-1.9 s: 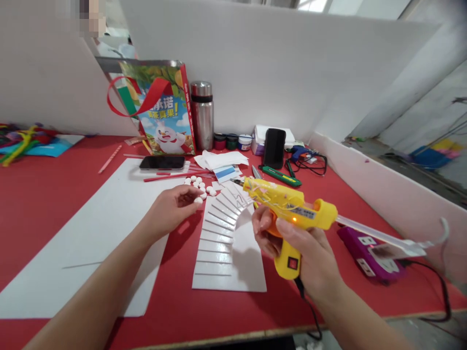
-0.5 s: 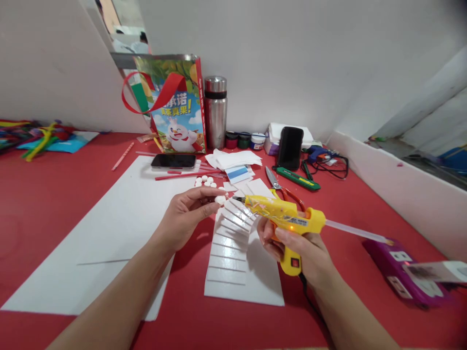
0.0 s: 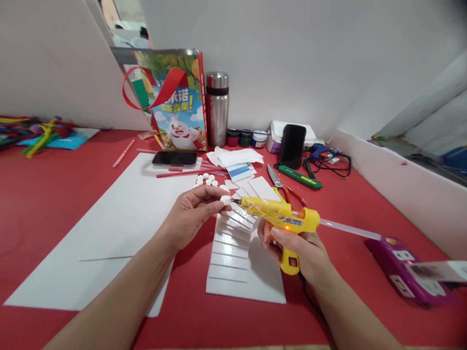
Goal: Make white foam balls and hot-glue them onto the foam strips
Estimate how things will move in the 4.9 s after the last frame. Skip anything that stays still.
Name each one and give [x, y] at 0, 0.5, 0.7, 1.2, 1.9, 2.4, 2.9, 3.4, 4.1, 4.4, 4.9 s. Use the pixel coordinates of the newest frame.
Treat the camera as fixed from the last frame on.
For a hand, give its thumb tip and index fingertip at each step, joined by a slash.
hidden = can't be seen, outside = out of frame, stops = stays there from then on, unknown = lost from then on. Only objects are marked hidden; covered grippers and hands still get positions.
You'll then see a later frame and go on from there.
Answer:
yellow hot glue gun: [285, 220] [285, 220] [283, 220] [284, 219] [283, 220] [285, 219] [286, 220] [286, 220] [282, 220] [290, 218] [303, 208]
white foam ball: [225, 199] [226, 199] [226, 199] [226, 200] [225, 198] [225, 198] [225, 201] [225, 201] [224, 197] [223, 195] [224, 270]
left hand: [226, 202]/[226, 194] [225, 203]/[225, 194] [226, 203]/[225, 194] [225, 203]/[224, 195] [225, 202]/[224, 194] [223, 201]/[223, 194] [224, 203]/[224, 194] [224, 203]/[224, 194] [225, 201]/[221, 193] [224, 199]/[220, 191] [219, 269]/[232, 262]
right hand: [272, 229]/[268, 243] [270, 229]/[269, 246] [268, 231]/[269, 246] [269, 228]/[274, 247] [269, 230]/[275, 250] [270, 228]/[274, 247] [271, 230]/[275, 249] [270, 229]/[275, 248] [267, 229]/[273, 248] [279, 230]/[274, 244] [291, 211]/[282, 226]

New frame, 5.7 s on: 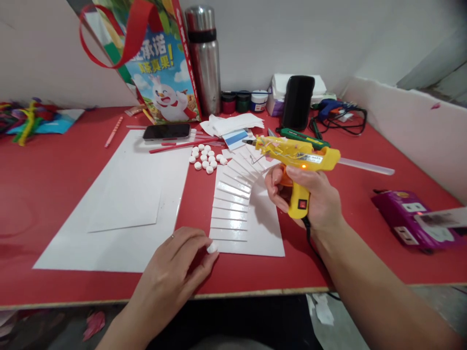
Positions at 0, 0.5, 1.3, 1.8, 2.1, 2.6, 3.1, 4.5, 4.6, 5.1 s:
left hand: [209, 254]/[211, 245] [203, 249]/[212, 241] [206, 253]/[211, 242] [210, 251]/[213, 242] [209, 252]/[215, 240] [207, 250]/[208, 241] [205, 252]/[216, 245] [207, 249]/[203, 233] [191, 230]/[190, 220] [198, 168]/[200, 167]

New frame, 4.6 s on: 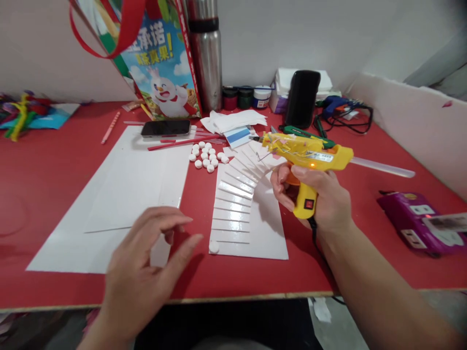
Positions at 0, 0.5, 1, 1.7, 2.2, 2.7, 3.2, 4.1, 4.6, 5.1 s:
yellow hot glue gun: [311, 158] [320, 155] [321, 154] [284, 178] [282, 180] [281, 180] [283, 177] [301, 163] stops
white foam ball: [198, 164] [198, 164] [200, 165] [216, 171] [216, 172] [215, 170] [217, 172] [213, 228] [214, 234] [216, 235]
left hand: [191, 232]/[190, 222] [199, 166]/[200, 165] [198, 167]/[201, 164] [214, 175]/[214, 165] [213, 175]/[214, 166] [213, 174]/[212, 165] [214, 175]/[214, 167] [209, 231]/[217, 223] [208, 237]/[218, 229] [207, 238]/[222, 231]
right hand: [295, 169]/[286, 181] [303, 163]/[293, 177] [302, 165]/[292, 179] [267, 193]/[274, 212] [263, 193]/[272, 210] [263, 193]/[272, 213] [265, 190]/[270, 208] [287, 173]/[276, 186] stops

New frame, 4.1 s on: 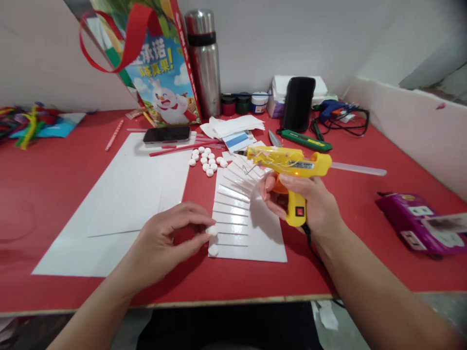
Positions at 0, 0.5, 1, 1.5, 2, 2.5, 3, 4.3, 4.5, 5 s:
left hand: [208, 235]/[216, 227] [207, 241]/[217, 233] [206, 242]/[221, 234] [204, 241]/[219, 234] [207, 241]/[221, 236] [206, 241]/[219, 238] [202, 239]/[219, 235] [201, 229]/[207, 233] [209, 232]/[210, 240] [199, 197]/[196, 198]

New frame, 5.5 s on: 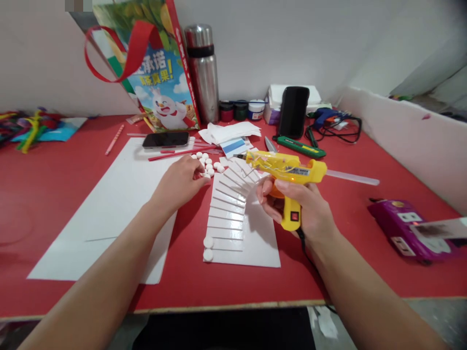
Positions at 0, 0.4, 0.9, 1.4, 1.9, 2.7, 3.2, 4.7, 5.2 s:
yellow hot glue gun: [291, 173] [292, 173] [298, 156] [279, 155] [261, 170] [255, 173] [255, 172] [255, 171] [276, 154]
white foam ball: [207, 177] [208, 179] [207, 172] [200, 168] [199, 168] [198, 169] [197, 168] [194, 166] [197, 182]
left hand: [207, 177]/[203, 176] [208, 180]/[206, 181] [209, 177]/[206, 170] [200, 173]/[203, 162] [202, 173]/[201, 164] [201, 172]/[203, 163] [201, 173]/[202, 165] [200, 171]/[199, 164] [204, 187]/[205, 179]
right hand: [276, 183]/[269, 193] [275, 183]/[268, 193] [276, 163]/[269, 179] [258, 161]/[251, 175] [246, 177]/[244, 195] [240, 183]/[247, 205] [240, 183]/[248, 205] [238, 182]/[249, 203] [266, 157]/[257, 179]

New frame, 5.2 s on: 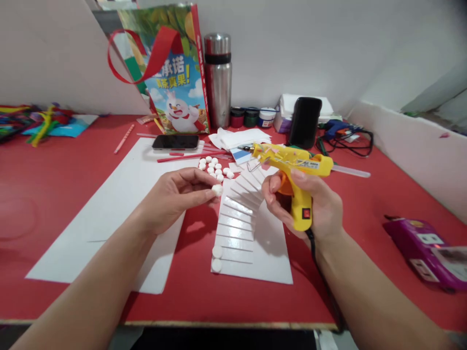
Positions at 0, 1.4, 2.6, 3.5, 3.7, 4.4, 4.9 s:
white foam ball: [217, 191] [225, 241] [221, 242] stops
left hand: [218, 194]/[218, 185] [213, 239]/[227, 241] [223, 232]/[211, 239] [221, 229]/[206, 233] [206, 188]/[202, 190] [215, 180]/[210, 177] [219, 174]/[219, 164]
right hand: [288, 169]/[276, 190] [289, 168]/[278, 186] [285, 171]/[275, 188] [292, 173]/[279, 196] [293, 172]/[279, 194] [292, 173]/[279, 193] [282, 177]/[271, 194]

